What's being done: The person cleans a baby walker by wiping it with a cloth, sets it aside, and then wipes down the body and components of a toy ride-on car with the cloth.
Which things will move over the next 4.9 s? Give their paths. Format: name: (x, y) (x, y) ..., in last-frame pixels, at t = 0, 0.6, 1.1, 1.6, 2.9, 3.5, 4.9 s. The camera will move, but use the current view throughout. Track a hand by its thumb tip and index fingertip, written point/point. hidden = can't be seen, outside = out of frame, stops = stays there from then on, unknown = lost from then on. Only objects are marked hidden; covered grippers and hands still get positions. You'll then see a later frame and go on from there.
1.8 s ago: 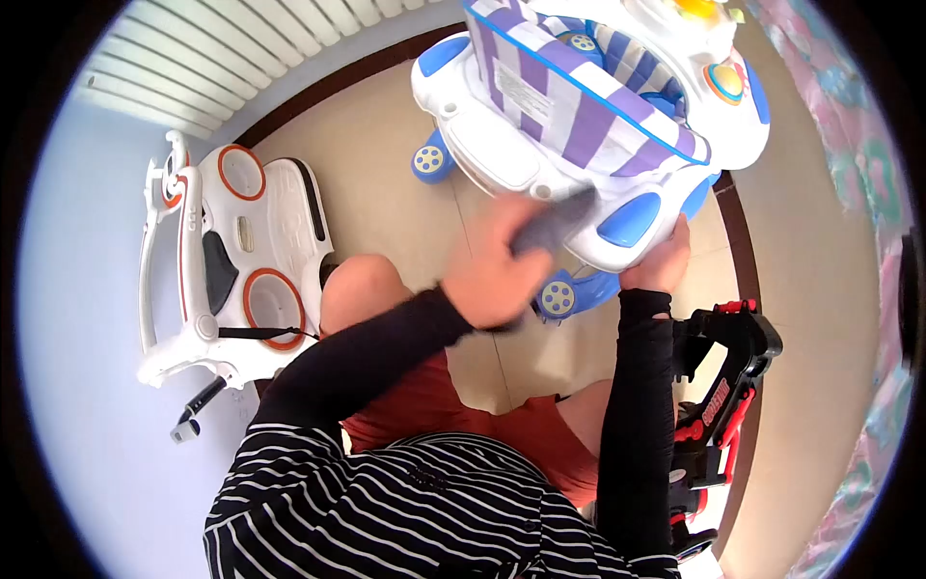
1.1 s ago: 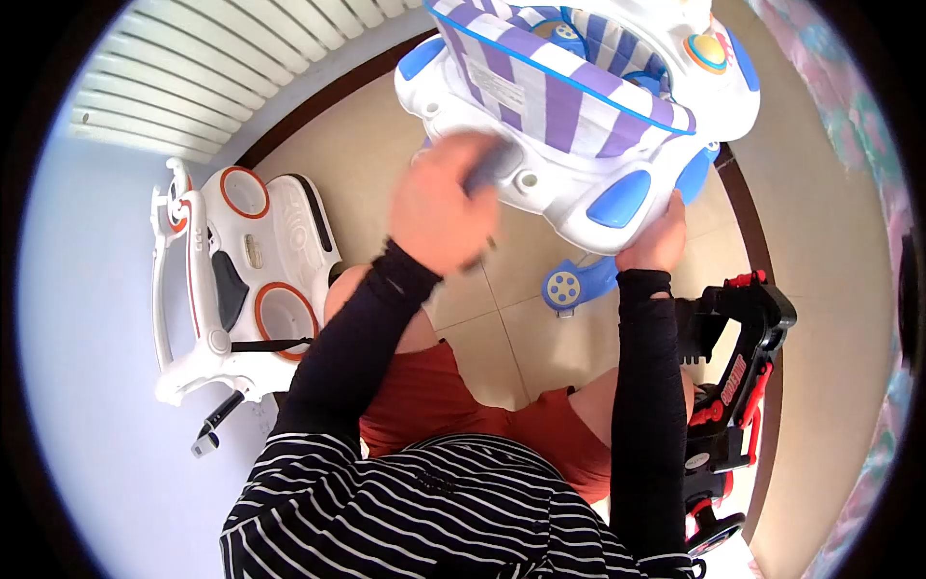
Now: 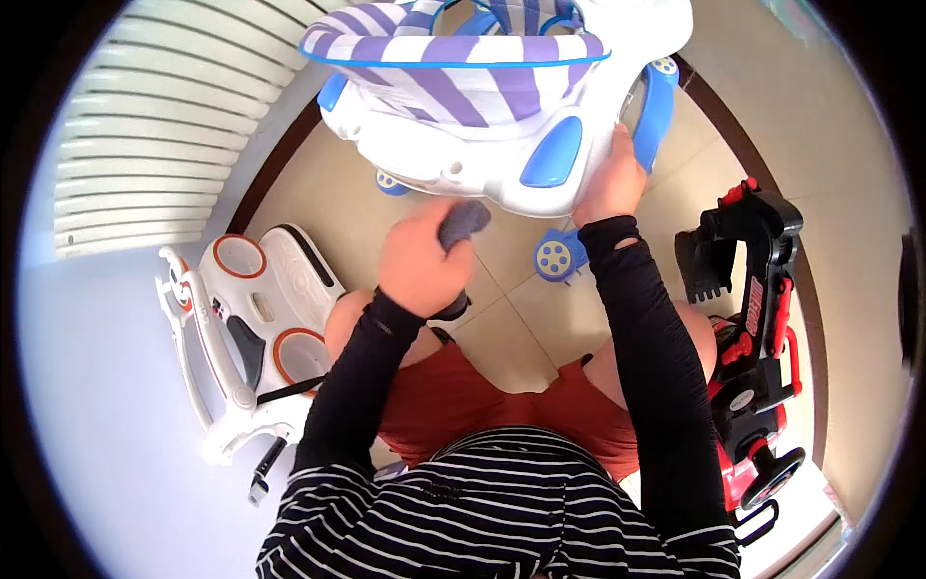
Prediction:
white and blue baby walker with striped seat: (499, 65) (494, 76) (487, 81) (482, 85) (516, 79) (516, 79) (524, 89)
dark gray cleaning cloth: (462, 227) (488, 238) (549, 195) (504, 245) (399, 220) (418, 320) (425, 350)
left hand: (459, 242)/(463, 204) (494, 261)/(496, 193) (549, 230)/(566, 183) (501, 271)/(508, 241) (402, 217)/(399, 192) (412, 346)/(412, 317) (407, 246)/(418, 285)
right hand: (625, 125)/(593, 128) (617, 127)/(586, 134) (590, 123)/(562, 138) (596, 119)/(563, 134) (551, 189)/(581, 143) (505, 187)/(550, 141) (563, 187)/(471, 140)

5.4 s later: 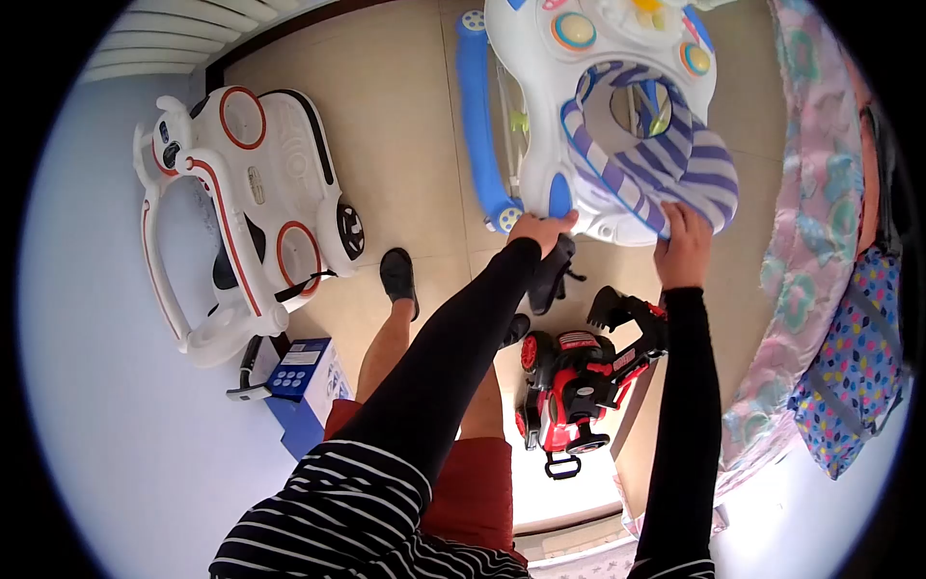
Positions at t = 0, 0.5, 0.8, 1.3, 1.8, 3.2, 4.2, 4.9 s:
white and blue baby walker with striped seat: (611, 116) (628, 116) (648, 127) (649, 135) (630, 93) stops
dark gray cleaning cloth: (550, 272) (583, 266) (599, 266) (607, 260) (536, 299) (241, 297) (211, 221) (198, 196)
left hand: (574, 215)/(539, 225) (605, 209)/(572, 218) (628, 210)/(593, 218) (637, 211)/(605, 215) (547, 297)/(522, 271) (234, 362)/(242, 364) (213, 339)/(205, 370) (214, 339)/(207, 372)
right hand: (671, 235)/(666, 202) (696, 223)/(693, 195) (709, 230)/(708, 204) (717, 218)/(721, 192) (587, 285)/(599, 270) (258, 354)/(241, 329) (220, 230)/(214, 218) (208, 172)/(195, 187)

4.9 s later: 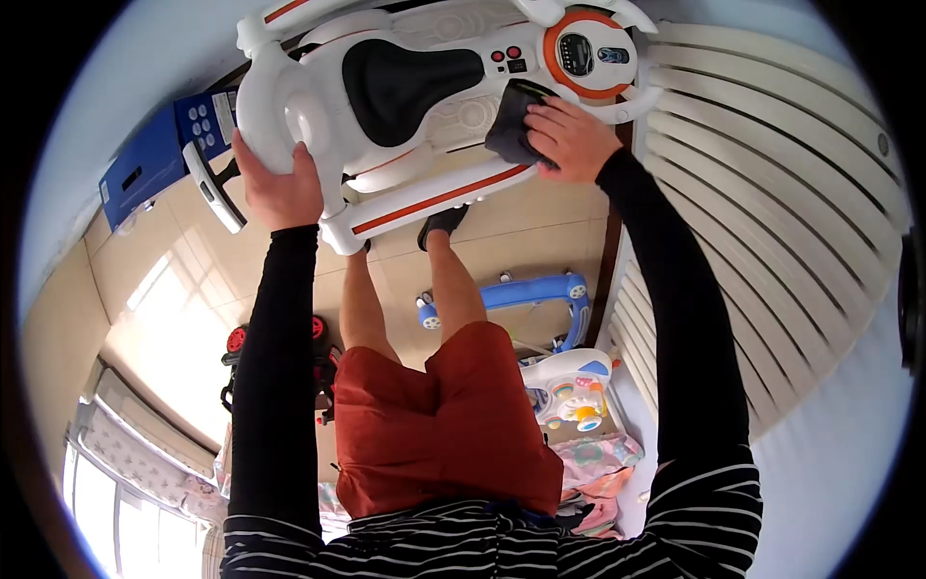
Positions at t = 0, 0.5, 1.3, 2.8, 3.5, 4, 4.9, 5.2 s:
dark gray cleaning cloth: (518, 123) (527, 84) (232, 120) (375, 143) (310, 120) (339, 130) (318, 56) (323, 41)
left hand: (301, 148)/(236, 132) (299, 147)/(236, 134) (364, 221)/(336, 211) stops
right hand: (544, 158)/(535, 136) (533, 102)/(547, 81) (222, 164)/(240, 95) (363, 93)/(368, 91) (318, 142)/(304, 132) (334, 81)/(344, 73) (307, 71)/(313, 46) (313, 40)/(331, 31)

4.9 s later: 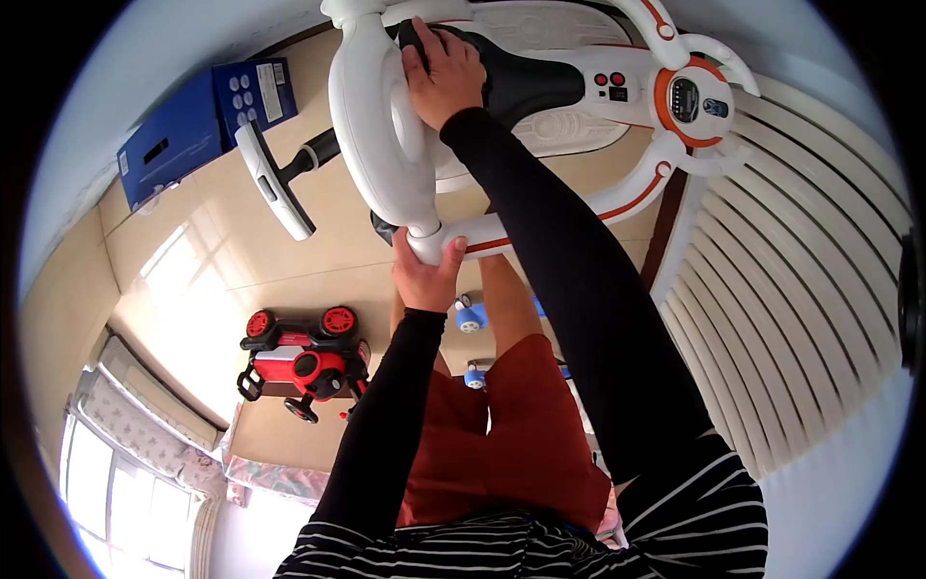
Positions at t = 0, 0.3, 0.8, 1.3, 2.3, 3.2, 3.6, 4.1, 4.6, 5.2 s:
dark gray cleaning cloth: (420, 41) (418, 23) (420, 47) (483, 64) (459, 105) outside outside outside outside outside
left hand: (463, 236)/(415, 222) (461, 237)/(417, 221) (461, 239)/(420, 223) (463, 238)/(421, 226) (460, 240)/(419, 224) (382, 62)/(317, 27) (374, 74)/(319, 30) (377, 67)/(322, 30) (384, 65)/(329, 24) (384, 65)/(332, 20)
right hand: (404, 55)/(414, 27) (408, 20)/(426, 13) (415, 47)/(403, 30) (485, 49)/(485, 30) (453, 101)/(457, 70) outside outside outside outside (622, 8)/(625, 27)

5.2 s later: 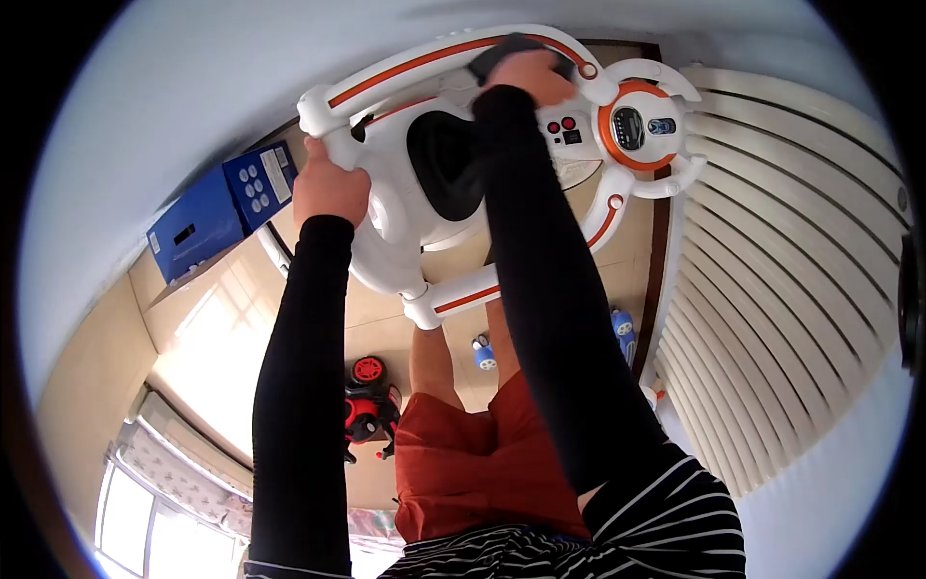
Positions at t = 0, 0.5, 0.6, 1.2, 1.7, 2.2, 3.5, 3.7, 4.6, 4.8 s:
dark gray cleaning cloth: (509, 58) (510, 66) (495, 58) (330, 77) (578, 68) (555, 133) (424, 208) (403, 164) (453, 258) (408, 273)
left hand: (352, 174)/(307, 138) (351, 173)/(305, 138) (353, 175)/(307, 139) (351, 178)/(304, 139) (352, 175)/(307, 138) (352, 177)/(305, 139) (356, 177)/(339, 175) (357, 169)/(338, 173) (343, 155)/(335, 164) (342, 147)/(331, 163)
right hand: (546, 57)/(557, 73) (564, 68)/(568, 75) (520, 49)/(545, 60) (334, 83)/(339, 69) (555, 28)/(561, 16) (557, 122)/(567, 108) (409, 192)/(400, 170) (387, 143)/(394, 120) (460, 268)/(460, 248) (393, 301)/(418, 257)

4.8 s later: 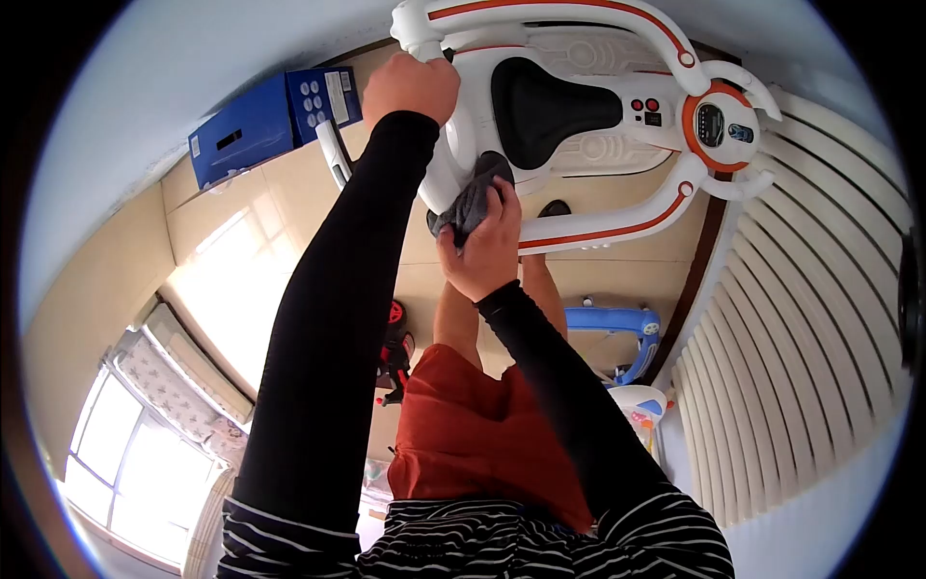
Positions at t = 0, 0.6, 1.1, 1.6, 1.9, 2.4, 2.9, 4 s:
dark gray cleaning cloth: (472, 200) (461, 201) (463, 211) (494, 206) (708, 199) (698, 155) (735, 141) (712, 160)
left hand: (433, 58)/(413, 75) (435, 60)/(409, 70) (431, 59)/(407, 70) (427, 57)/(401, 64) (416, 67)/(389, 74) (402, 72)/(364, 67) (405, 74)/(371, 72) (399, 74)/(369, 77)
right hand: (448, 227)/(486, 186) (447, 222)/(490, 170) (452, 238)/(483, 186) (502, 223)/(504, 187) (688, 198)/(722, 182) (697, 171)/(713, 147) (727, 157)/(749, 140) (722, 184)/(722, 154)

